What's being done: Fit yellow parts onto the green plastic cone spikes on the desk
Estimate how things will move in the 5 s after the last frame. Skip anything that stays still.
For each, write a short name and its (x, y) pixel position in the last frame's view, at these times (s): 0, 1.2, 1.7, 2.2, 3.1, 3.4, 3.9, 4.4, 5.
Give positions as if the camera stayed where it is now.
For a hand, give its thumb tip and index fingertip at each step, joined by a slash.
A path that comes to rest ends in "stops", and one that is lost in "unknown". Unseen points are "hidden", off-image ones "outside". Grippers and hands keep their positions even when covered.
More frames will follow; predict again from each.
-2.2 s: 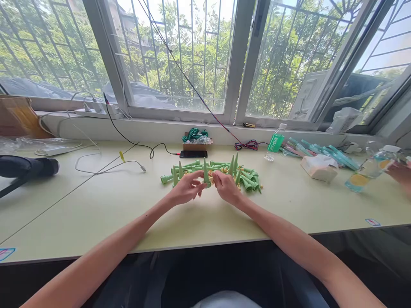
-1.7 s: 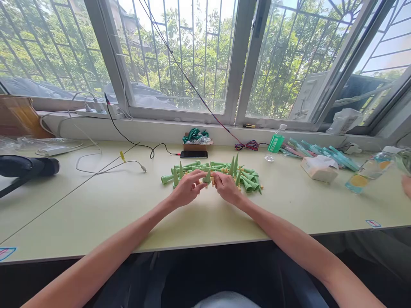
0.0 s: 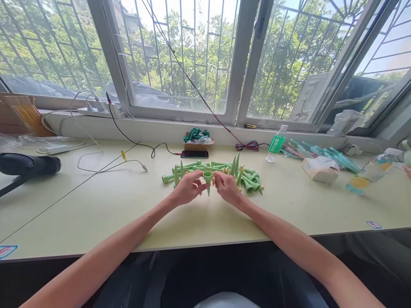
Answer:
left hand: (212, 185)/(203, 186) (205, 169)/(210, 181) (210, 179)/(211, 182) (210, 183)/(214, 175) (210, 172)/(210, 189) (210, 176)/(210, 190) (212, 185)/(207, 188) (210, 184)/(210, 179) (211, 180)/(211, 189)

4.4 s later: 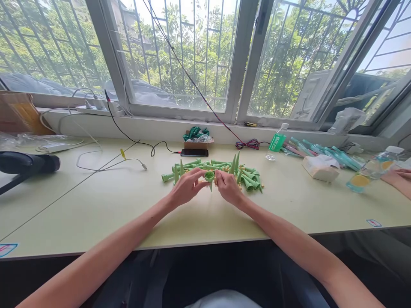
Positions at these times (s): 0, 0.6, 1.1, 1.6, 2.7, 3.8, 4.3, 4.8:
left hand: (210, 182)/(210, 178) (211, 179)/(211, 187) (207, 171)/(209, 187) (211, 181)/(209, 184) (213, 189)/(210, 179) (212, 191)/(217, 180) (209, 183)/(211, 173) (206, 169)/(206, 176)

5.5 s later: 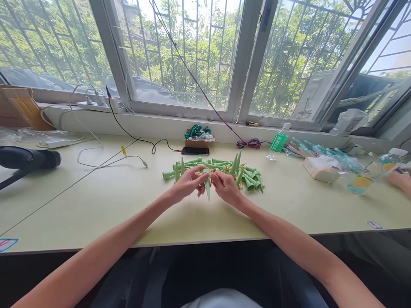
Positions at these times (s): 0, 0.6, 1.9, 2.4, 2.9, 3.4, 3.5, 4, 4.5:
green plastic cone spike: (207, 184) (208, 186) (203, 188) (202, 188) (202, 188) (200, 188) (200, 189) (201, 193) (200, 194)
left hand: (210, 174)/(211, 174) (211, 178)/(212, 172) (211, 175)/(213, 172) (210, 175)/(213, 173) (210, 175)/(213, 173) (208, 175)/(210, 172) (207, 176)/(208, 173) (204, 182)/(205, 181) (206, 178)/(205, 179)
right hand: (212, 174)/(215, 185) (212, 173)/(215, 186) (207, 178)/(212, 189) (206, 179)/(213, 190) (209, 175)/(211, 189) (213, 172)/(212, 179) (214, 174)/(211, 174) (213, 183)/(203, 177) (213, 183)/(205, 181)

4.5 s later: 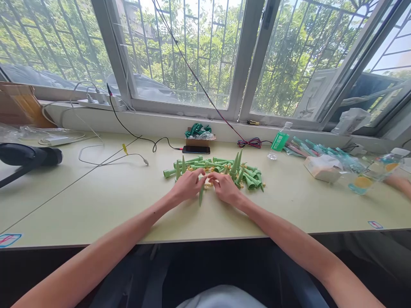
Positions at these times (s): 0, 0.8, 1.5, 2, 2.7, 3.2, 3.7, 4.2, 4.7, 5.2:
green plastic cone spike: (201, 192) (201, 193) (201, 192) (201, 189) (201, 187) (201, 187) (200, 187) (201, 185) stops

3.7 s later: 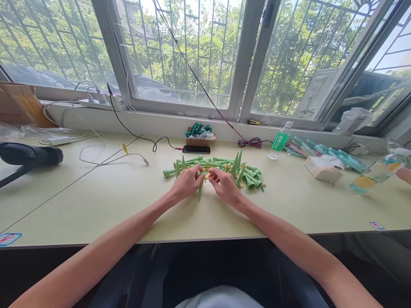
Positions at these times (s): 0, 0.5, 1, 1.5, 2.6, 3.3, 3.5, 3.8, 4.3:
right hand: (211, 179)/(207, 174) (210, 179)/(206, 175) (212, 179)/(207, 173) (212, 179)/(207, 174) (209, 178)/(208, 179) (209, 178)/(210, 179) (209, 177)/(212, 181) stops

